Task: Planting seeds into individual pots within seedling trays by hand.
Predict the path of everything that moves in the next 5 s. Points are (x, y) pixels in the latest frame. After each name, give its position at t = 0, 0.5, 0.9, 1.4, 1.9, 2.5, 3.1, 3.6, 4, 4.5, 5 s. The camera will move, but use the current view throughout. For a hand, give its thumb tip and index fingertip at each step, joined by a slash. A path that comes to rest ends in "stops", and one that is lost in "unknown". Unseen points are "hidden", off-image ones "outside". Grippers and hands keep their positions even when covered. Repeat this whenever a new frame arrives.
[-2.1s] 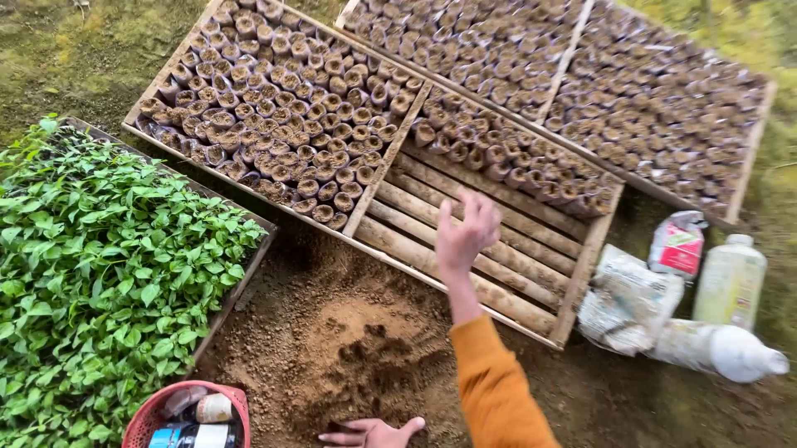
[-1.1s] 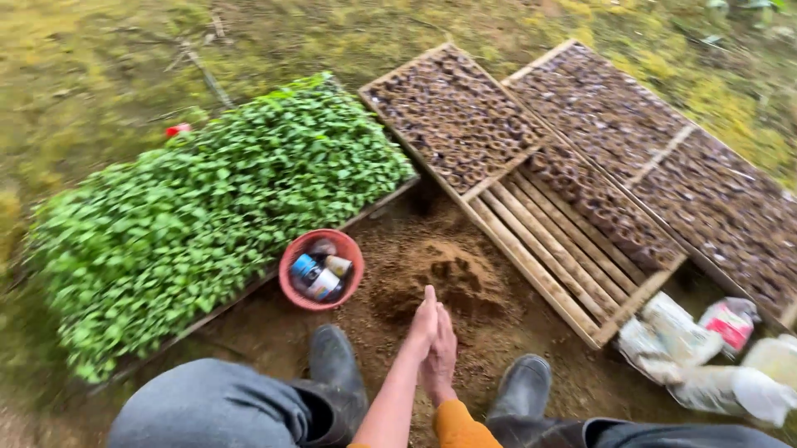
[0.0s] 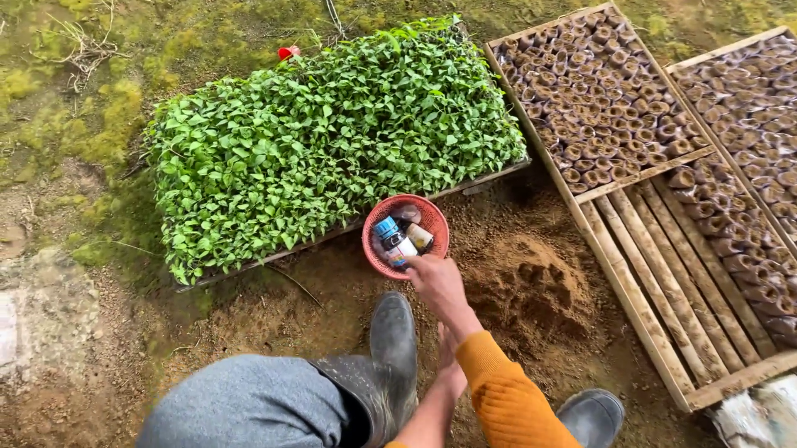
small clear plastic seedling bag: hidden hidden hidden (438, 266) (544, 318) (567, 319) (492, 319) (498, 316) (520, 299) (551, 312) (561, 309)
small clear plastic seedling bag: hidden hidden hidden hidden (539, 316) (552, 300) (406, 244) hidden hidden hidden hidden
right hand: (411, 272)/(404, 261) (381, 253)/(382, 256) (380, 258)/(386, 256) (444, 263)/(445, 267) (549, 316)/(546, 319) (578, 324)/(579, 318) (498, 321)/(495, 308) (504, 321)/(500, 314) (525, 305)/(527, 297) (553, 323)/(560, 302) (570, 314)/(569, 316)

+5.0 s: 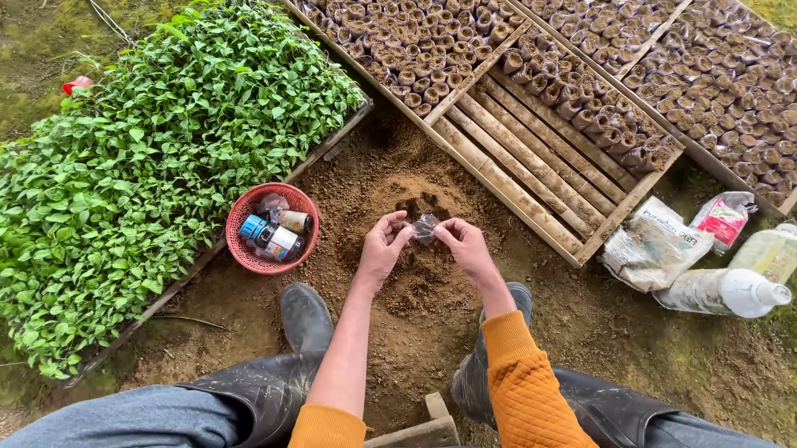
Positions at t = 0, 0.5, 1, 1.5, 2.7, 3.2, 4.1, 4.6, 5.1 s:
small clear plastic seedling bag: (425, 229) (423, 241) (423, 231) (424, 230) (412, 234) (409, 234) (403, 240) (401, 243) (408, 243)
left hand: (413, 232)/(407, 216) (419, 228)/(421, 232) (378, 205)/(402, 216) (382, 207)/(403, 218) (392, 216)/(391, 209) (406, 232)/(390, 211) (424, 272)/(404, 279) (427, 263)/(410, 262) (431, 263)/(418, 252)
right hand: (436, 230)/(437, 232) (428, 234)/(428, 233) (434, 226)/(435, 225) (435, 229)/(437, 228) (421, 226)/(422, 227) (419, 227)/(418, 227) (420, 236)/(420, 224) (417, 224)/(410, 219) (421, 233)/(413, 214)

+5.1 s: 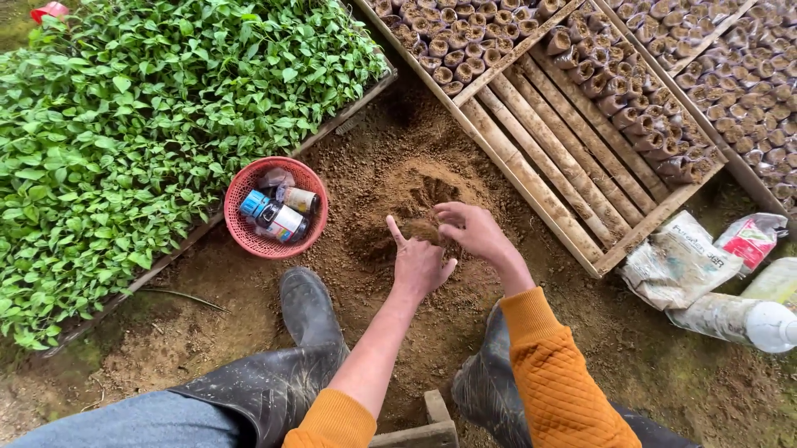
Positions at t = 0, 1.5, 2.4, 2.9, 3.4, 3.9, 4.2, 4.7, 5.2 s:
small clear plastic seedling bag: (425, 239) (397, 246) (420, 250) (427, 249) (416, 250) (383, 233) (408, 238) (426, 244) (389, 241)
left hand: (448, 264)/(434, 250) (412, 279)/(414, 273) (431, 288)/(426, 272) (434, 290)/(433, 268) (429, 289)/(423, 278) (402, 261)/(401, 258) (421, 270)/(422, 264) (441, 274)/(436, 263) (412, 272)/(403, 266)
right hand: (442, 233)/(435, 210) (425, 236)/(435, 228) (444, 242)/(437, 230) (429, 240)/(428, 240) (509, 233)/(514, 212) (419, 252)/(416, 228) (435, 230)/(433, 222) (446, 252)/(428, 247) (418, 253)/(414, 226)

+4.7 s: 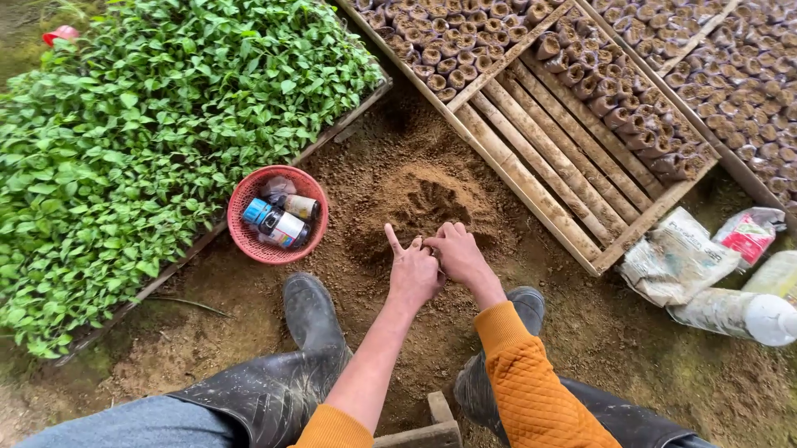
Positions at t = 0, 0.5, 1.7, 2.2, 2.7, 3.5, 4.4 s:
small clear plastic seedling bag: (423, 245) (387, 243) (394, 239) (429, 245) (429, 250) (406, 255) (404, 251)
left hand: (438, 274)/(433, 263) (409, 272)/(401, 267) (400, 266)/(407, 266) (428, 268)/(435, 261) (433, 273)/(437, 265) (395, 232)/(415, 242) (389, 231)/(411, 242)
right hand: (443, 253)/(426, 249) (416, 255)/(412, 228) (433, 228)/(441, 238) (444, 250)/(428, 243) (439, 258)/(434, 255) (406, 267)/(400, 260) (411, 246)/(404, 238)

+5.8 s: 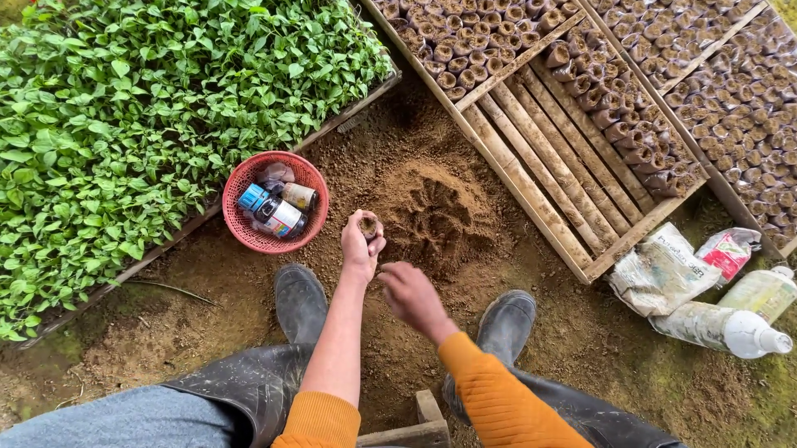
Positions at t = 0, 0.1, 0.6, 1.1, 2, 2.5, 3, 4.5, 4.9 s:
small clear plastic seedling bag: (369, 227) (370, 228) (374, 230) (385, 236) (395, 248) (410, 244) (408, 247) (390, 242) (406, 240)
left hand: (362, 211)/(374, 217) (363, 210)/(375, 217) (366, 214)/(379, 220) (378, 220)/(391, 226) (390, 231)/(404, 238) (401, 229)/(413, 234) (406, 228)/(419, 243) (387, 223)/(399, 233) (402, 223)/(414, 234)
right hand: (389, 292)/(379, 280) (378, 312)/(365, 294) (403, 278)/(408, 257) (395, 339)/(391, 310) (436, 243)/(429, 237) (427, 247)/(416, 233) (423, 255)/(412, 248) (430, 245)/(423, 242) (414, 244)/(408, 228)

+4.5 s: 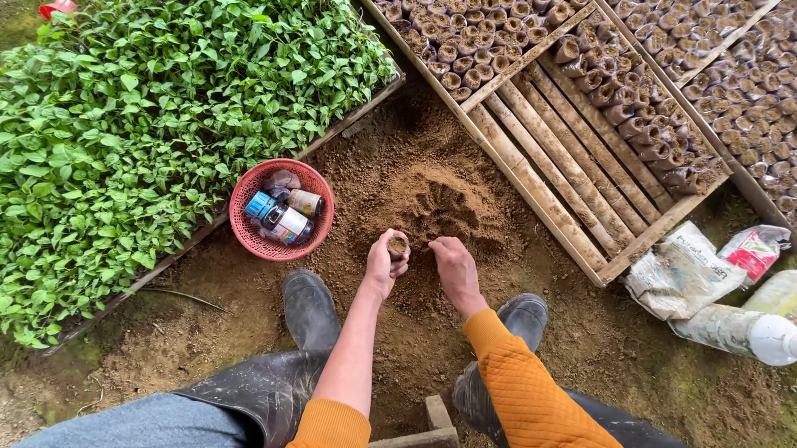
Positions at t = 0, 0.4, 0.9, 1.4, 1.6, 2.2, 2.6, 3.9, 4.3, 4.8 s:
small clear plastic seedling bag: (396, 248) (412, 245) (416, 249) (409, 251) (412, 248) (413, 254) (410, 255) (386, 245) (399, 246) (418, 242)
left hand: (393, 229)/(406, 239) (408, 228)/(420, 239) (417, 231)/(430, 237) (409, 232)/(424, 239) (407, 232)/(422, 239) (409, 230)/(424, 241) (405, 230)/(420, 238) (384, 226)/(396, 236) (395, 230)/(408, 237) (412, 222)/(428, 229)
right hand: (437, 250)/(431, 247) (420, 250)/(413, 235) (432, 263)/(413, 240) (429, 268)/(407, 251) (431, 266)/(412, 249) (427, 262)/(404, 250) (427, 263)/(405, 248) (419, 255)/(420, 236) (422, 240)/(419, 235) (418, 261)/(425, 229)

